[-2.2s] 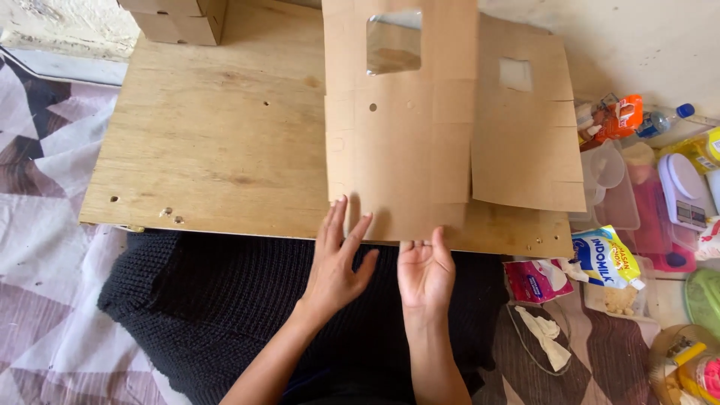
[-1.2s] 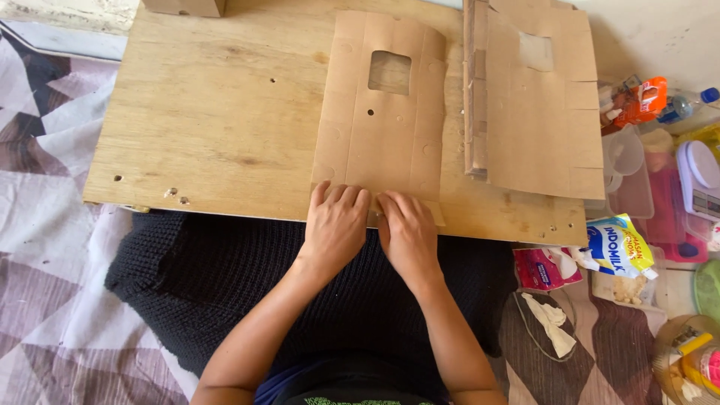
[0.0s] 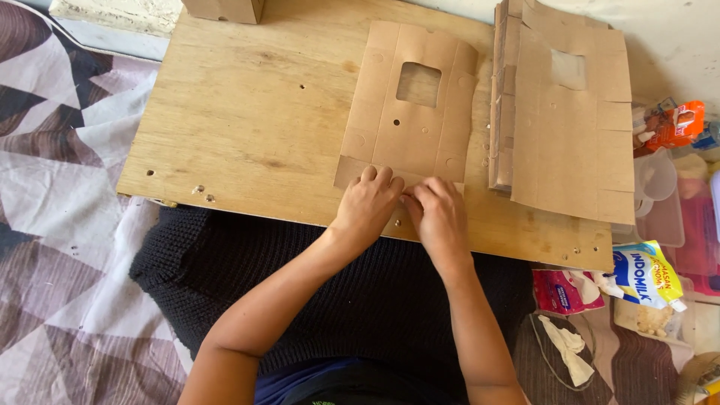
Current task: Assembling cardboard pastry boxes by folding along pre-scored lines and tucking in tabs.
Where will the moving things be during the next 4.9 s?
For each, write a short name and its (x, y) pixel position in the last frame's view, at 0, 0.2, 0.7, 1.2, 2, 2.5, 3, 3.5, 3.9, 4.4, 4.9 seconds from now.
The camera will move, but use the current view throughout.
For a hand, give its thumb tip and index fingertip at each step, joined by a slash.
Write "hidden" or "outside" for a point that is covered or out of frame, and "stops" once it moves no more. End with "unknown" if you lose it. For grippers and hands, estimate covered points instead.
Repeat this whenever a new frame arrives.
brown cardboard pastry box blank with window: (408, 121) (408, 121) (412, 125) (415, 126) (406, 124) (407, 129) (411, 133) (402, 157) (402, 153) (391, 128) (384, 126)
left hand: (389, 194)/(390, 192) (391, 200)/(389, 200) (390, 227)/(394, 199) (377, 219)/(372, 193) (378, 218)/(385, 188) (382, 213)/(379, 203) (369, 225)/(376, 203) (361, 203)/(377, 177) (365, 198)/(368, 188) (353, 177)/(330, 161) (399, 212)/(401, 174)
right hand: (402, 197)/(407, 195) (404, 201)/(405, 197) (382, 240)/(405, 199) (405, 241)/(424, 205) (411, 222)/(413, 198) (398, 211)/(401, 196) (408, 211)/(409, 198) (424, 227)/(412, 218) (445, 200)/(430, 192) (416, 126)/(410, 123) (393, 127)/(390, 120)

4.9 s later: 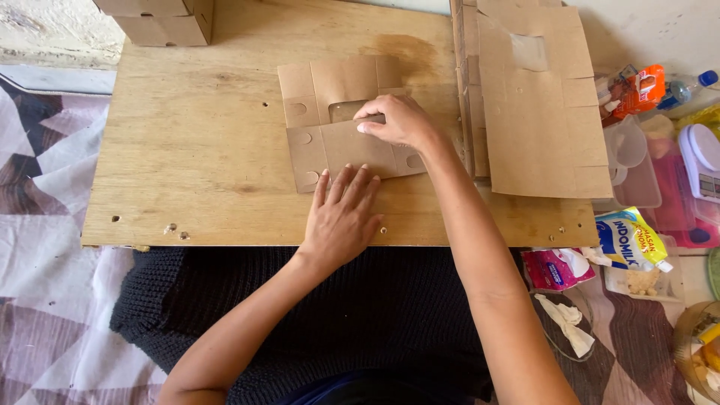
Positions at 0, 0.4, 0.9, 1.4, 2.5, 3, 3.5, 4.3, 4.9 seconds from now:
brown cardboard pastry box blank with window: (352, 130) (352, 130) (358, 133) (358, 138) (358, 135) (362, 129) (361, 128) (372, 164) (382, 187)
left hand: (379, 217)/(376, 178) (377, 209)/(374, 179) (369, 208)/(376, 185) (370, 203)/(374, 186) (366, 202)/(359, 178) (350, 182)/(352, 178) (353, 179)/(335, 150) (343, 248)/(364, 231) (287, 137)/(265, 111)
right hand: (362, 129)/(359, 123) (368, 166)/(372, 163) (382, 190)/(381, 183) (381, 199)/(377, 193) (393, 208)/(381, 183) (368, 197)/(370, 184) (377, 184)/(388, 182) (398, 206)/(391, 190) (436, 247)/(433, 243)

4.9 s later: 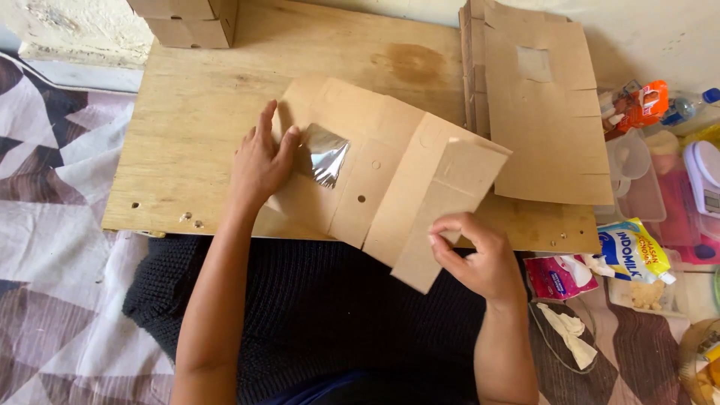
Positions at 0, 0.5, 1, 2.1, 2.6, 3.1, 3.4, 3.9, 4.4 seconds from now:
brown cardboard pastry box blank with window: (382, 180) (367, 132) (381, 122) (390, 121) stops
left hand: (295, 131)/(276, 107) (304, 205)/(309, 186) (352, 243)/(356, 214) (357, 189)/(357, 190) (359, 188)/(366, 175) (369, 191)/(362, 184) (358, 194)/(347, 183) (369, 192)/(351, 184) (365, 189)/(348, 184)
right hand: (432, 237)/(429, 232) (432, 142)/(434, 109) (392, 225)/(372, 203) (402, 203)/(402, 202) (396, 191)/(395, 171) (384, 197)/(386, 200) (399, 201)/(399, 197) (380, 203)/(380, 194) (407, 208)/(406, 198)

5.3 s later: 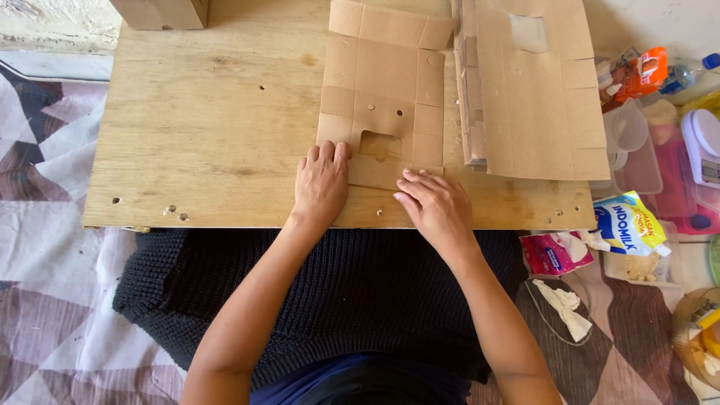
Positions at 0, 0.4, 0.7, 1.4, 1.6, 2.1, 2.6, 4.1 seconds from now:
brown cardboard pastry box blank with window: (384, 101) (373, 100) (367, 112) (361, 131) (359, 133) (364, 115) (366, 102) (353, 110)
left hand: (346, 168)/(345, 159) (320, 163)/(339, 150) (306, 170)/(339, 147) (304, 182)/(313, 169) (319, 204)/(323, 176) (323, 149)/(313, 95) (326, 153)/(317, 116) (337, 165)/(372, 148)
right hand: (400, 195)/(398, 183) (394, 174)/(392, 169) (401, 181)/(388, 177) (400, 175)/(384, 163) (398, 177)/(382, 172) (410, 158)/(404, 148) (405, 140)/(411, 127) (403, 143)/(406, 132)

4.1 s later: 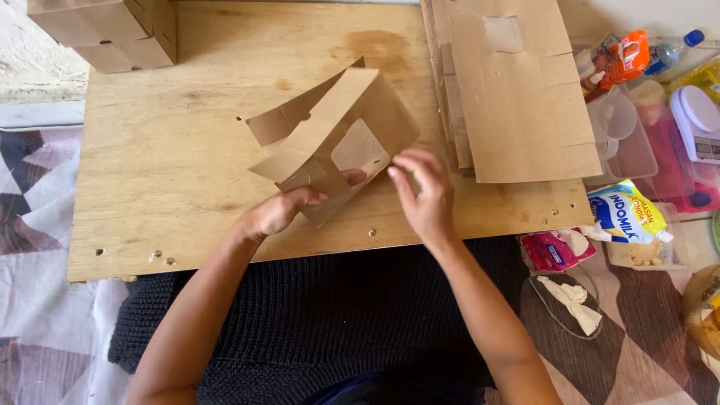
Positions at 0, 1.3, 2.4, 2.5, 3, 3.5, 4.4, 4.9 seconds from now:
brown cardboard pastry box blank with window: (334, 141) (367, 161) (322, 175) (328, 174) (317, 192) (293, 204) (283, 219) (286, 212)
left hand: (323, 200)/(358, 176) (361, 208)/(371, 210) (339, 208)/(356, 192) (347, 218)/(366, 202) (308, 192)/(351, 190) (258, 203)/(303, 200) (351, 196)/(338, 171) (343, 197)/(341, 167)
right hand: (391, 166)/(392, 155) (392, 205)/(423, 164) (353, 207)/(380, 157) (353, 211)/(385, 155) (345, 227)/(360, 151) (309, 244)/(341, 168) (304, 261)/(329, 194) (313, 265)/(338, 210)

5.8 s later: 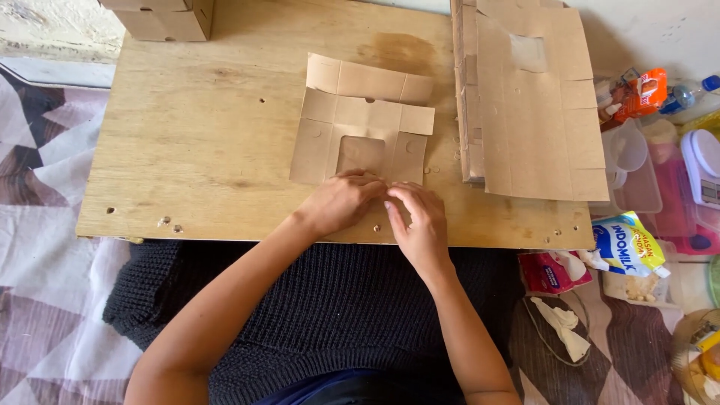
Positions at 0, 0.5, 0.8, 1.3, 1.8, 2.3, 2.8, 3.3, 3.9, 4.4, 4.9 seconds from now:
brown cardboard pastry box blank with window: (363, 129) (360, 125) (361, 124) (362, 121) (363, 121) (361, 122) (366, 122) (363, 125) (365, 116) (359, 121) (353, 119)
left hand: (371, 192)/(386, 191) (353, 180)/(359, 183) (359, 177)/(358, 180) (358, 171)/(354, 177) (359, 171)/(356, 177) (357, 171)/(359, 173) (347, 163)/(349, 168) (356, 170)/(352, 177) (353, 166)/(351, 174) (349, 163)/(351, 172) (345, 160)/(348, 169)
right hand: (386, 201)/(386, 191) (386, 188)/(384, 187) (373, 189)/(376, 186) (373, 179)/(374, 179) (378, 178)/(378, 184) (378, 175)/(377, 174) (380, 176)/(382, 179) (369, 178)/(373, 176) (367, 174)/(368, 173) (376, 173)/(378, 178) (378, 173)/(378, 177)

